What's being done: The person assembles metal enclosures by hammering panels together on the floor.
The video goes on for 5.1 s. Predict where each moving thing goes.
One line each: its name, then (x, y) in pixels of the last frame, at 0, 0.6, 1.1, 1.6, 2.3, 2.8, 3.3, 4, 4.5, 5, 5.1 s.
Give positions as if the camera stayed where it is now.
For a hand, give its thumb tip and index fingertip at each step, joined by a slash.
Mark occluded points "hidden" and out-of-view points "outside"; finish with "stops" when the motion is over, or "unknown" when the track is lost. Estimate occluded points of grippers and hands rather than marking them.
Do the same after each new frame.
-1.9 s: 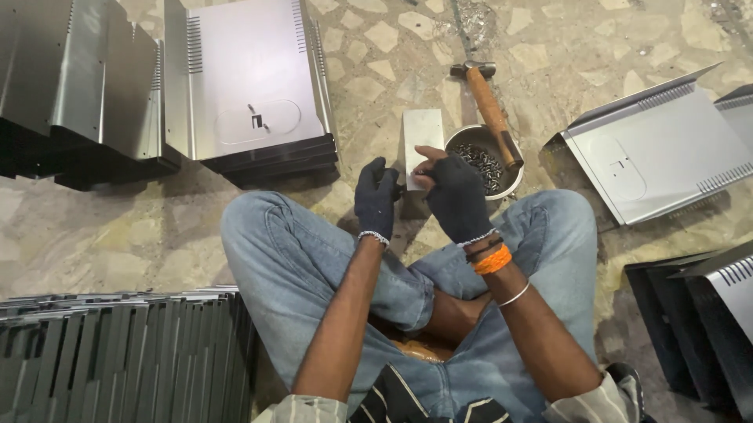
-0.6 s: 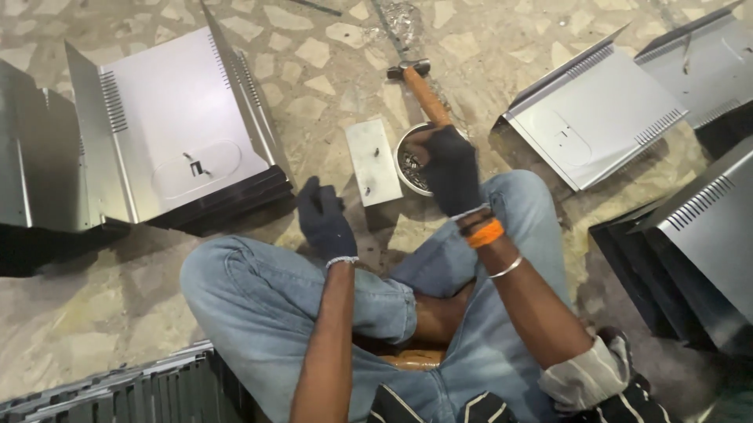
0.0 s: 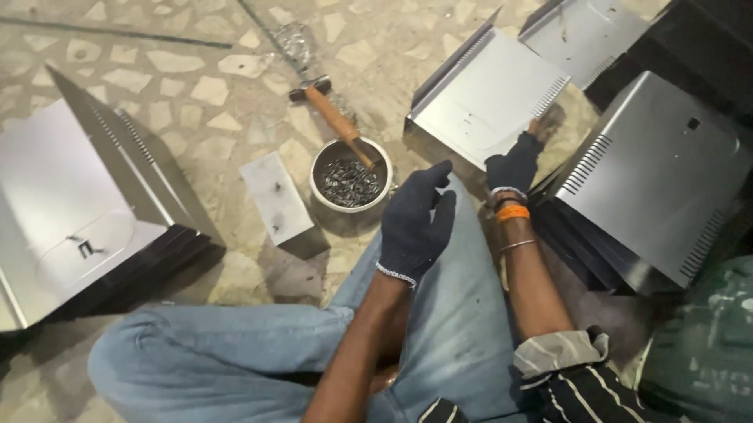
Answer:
vented metal enclosure panel: (488, 96) (441, 119) (530, 95) (395, 110) (204, 136) (207, 139) (201, 143) (236, 169) stops
left hand: (449, 195)/(446, 163) (459, 159)/(461, 156) (498, 221)/(496, 202) (336, 219)/(372, 204) (199, 206)/(205, 191) (210, 214)/(201, 192) (189, 203)/(195, 190) (220, 229)/(208, 202) (219, 229)/(207, 201) (223, 224)/(215, 203) (223, 223)/(216, 202)
right hand: (496, 153)/(541, 115) (515, 168)/(534, 152) (479, 163)/(444, 129) (403, 135)/(368, 125) (329, 142)/(324, 122) (317, 157)/(315, 126) (312, 170)/(307, 132) (334, 205)/(336, 173) stops

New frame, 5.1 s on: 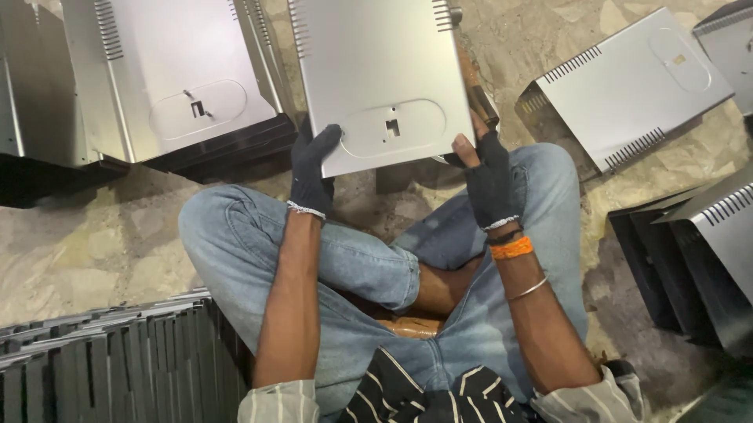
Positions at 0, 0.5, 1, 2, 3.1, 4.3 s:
wooden-handled hammer: (472, 75) (472, 75) (472, 75) (472, 75) (496, 133) (466, 172)
left hand: (334, 130)/(329, 108) (334, 128)/(327, 108) (337, 127)/(331, 107) (340, 127)/(334, 108) (343, 123)/(338, 101) (349, 123)/(344, 101)
right hand: (459, 138)/(464, 110) (460, 137)/(463, 109) (464, 133)/(465, 105) (491, 93)/(502, 85) (473, 155)/(490, 162) (452, 187)/(467, 185)

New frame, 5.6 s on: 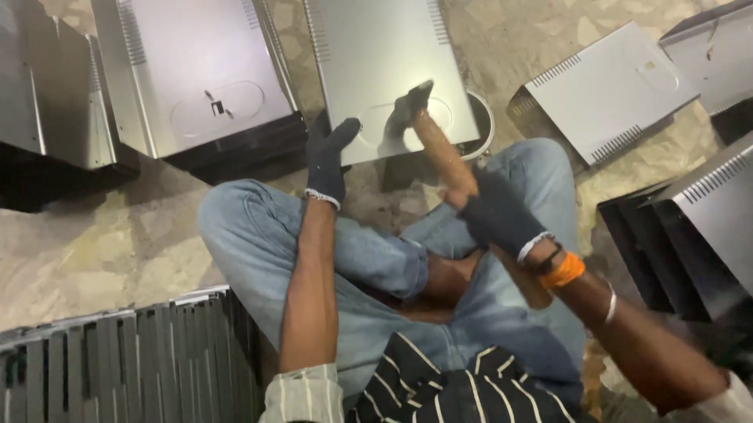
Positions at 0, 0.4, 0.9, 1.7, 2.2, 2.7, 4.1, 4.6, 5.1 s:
wooden-handled hammer: (461, 182) (635, 91) (466, 192) (478, 162) (539, 115) (507, 105) hidden (453, 79) (453, 79)
vented metal enclosure panel: (386, 68) (382, 73) (390, 73) (387, 81) (396, 85) (399, 86) (360, 38) (173, 66) (167, 54)
left hand: (352, 124)/(346, 103) (350, 129)/(343, 108) (354, 125)/(346, 105) (355, 127)/(349, 106) (359, 131)/(349, 109) (361, 132)/(354, 114) (285, 66)/(288, 48) (74, 101)/(49, 80) (94, 86)/(74, 75)
right hand: (466, 182)/(467, 179) (468, 183)/(478, 171) (444, 202)/(465, 209) (462, 175)/(474, 177) (488, 171)/(502, 176) (487, 102)/(495, 111) (432, 50)/(427, 25) (248, 73)/(252, 42) (256, 74)/(258, 40)

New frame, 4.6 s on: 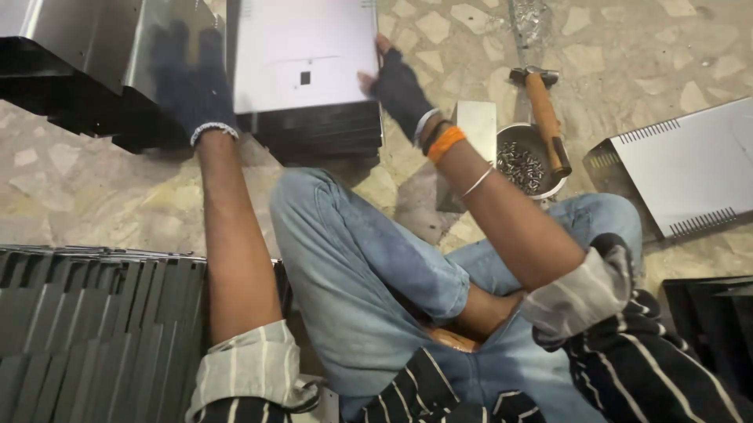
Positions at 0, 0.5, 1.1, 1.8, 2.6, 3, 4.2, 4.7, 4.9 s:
small metal rivet: hidden hidden hidden hidden hidden hidden (513, 135) (505, 122) (505, 122)
left hand: (219, 53)/(205, 31) (247, 44)/(234, 31) (443, 163)/(464, 131) (454, 166)/(461, 131) (444, 155)/(450, 124) (446, 155)/(450, 125) (451, 157)/(453, 127) stops
right hand: (370, 61)/(381, 34) (377, 64)/(387, 34) (513, 165)/(518, 157) (519, 156)/(520, 152) (489, 158)/(487, 153) (482, 158)/(488, 155) (515, 142)/(517, 134) (503, 131)/(504, 121) (502, 131)/(505, 116)

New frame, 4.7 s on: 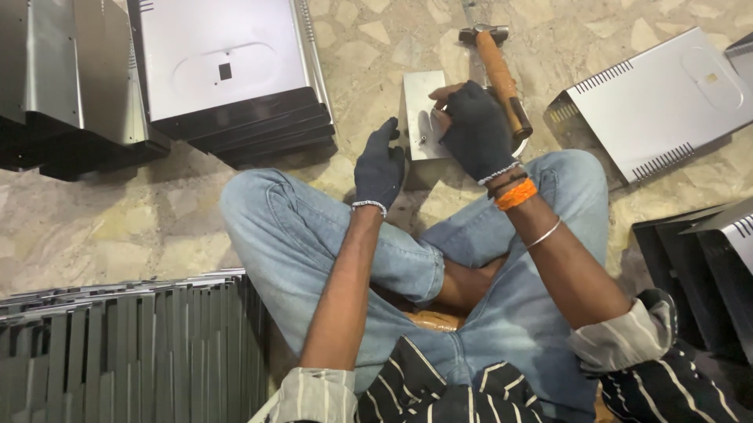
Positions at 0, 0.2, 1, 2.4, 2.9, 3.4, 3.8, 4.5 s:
vented metal enclosure panel: (657, 105) (657, 105) (677, 97) (620, 45) (457, 58) (450, 68) (429, 88) (433, 88)
small metal rivet: (433, 108) (432, 109) (457, 111) (457, 111) hidden hidden hidden hidden
left hand: (397, 150)/(392, 120) (398, 151)/(392, 120) (602, 174)/(630, 150) (489, 2)/(428, 4) (373, 104)/(380, 85) (375, 96)/(376, 74) (367, 117)/(367, 101) (367, 121)/(367, 107)
right hand: (438, 116)/(436, 106) (436, 117)/(435, 101) (626, 159)/(644, 146) (727, 86)/(698, 72) (567, 126)/(541, 117) (515, 138)/(522, 106) (491, 153)/(499, 119) (490, 156)/(500, 123)

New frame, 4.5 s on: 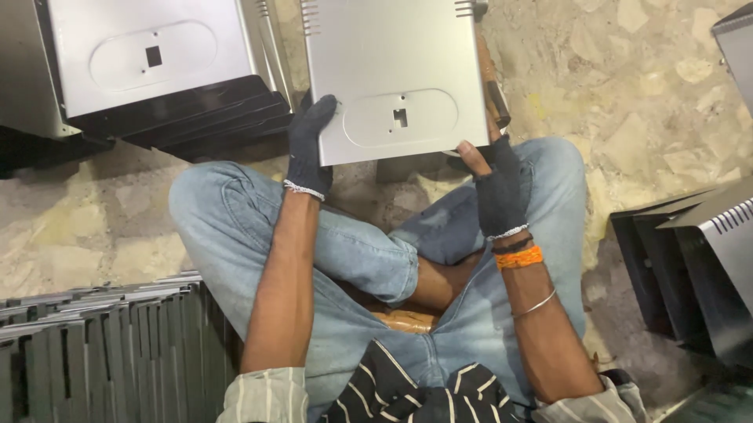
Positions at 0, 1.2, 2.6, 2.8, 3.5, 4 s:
wooden-handled hammer: (488, 68) (488, 68) (488, 68) (488, 68) (547, 111) (477, 162)
vented metal enclosure panel: (397, 68) (396, 65) (397, 62) (395, 59) (394, 56) (386, 55)
right hand: (462, 147)/(473, 109) (468, 142)/(474, 106) (503, 101)/(512, 87) (494, 82)/(510, 62) (527, 147)/(526, 134) (446, 173)/(467, 155)

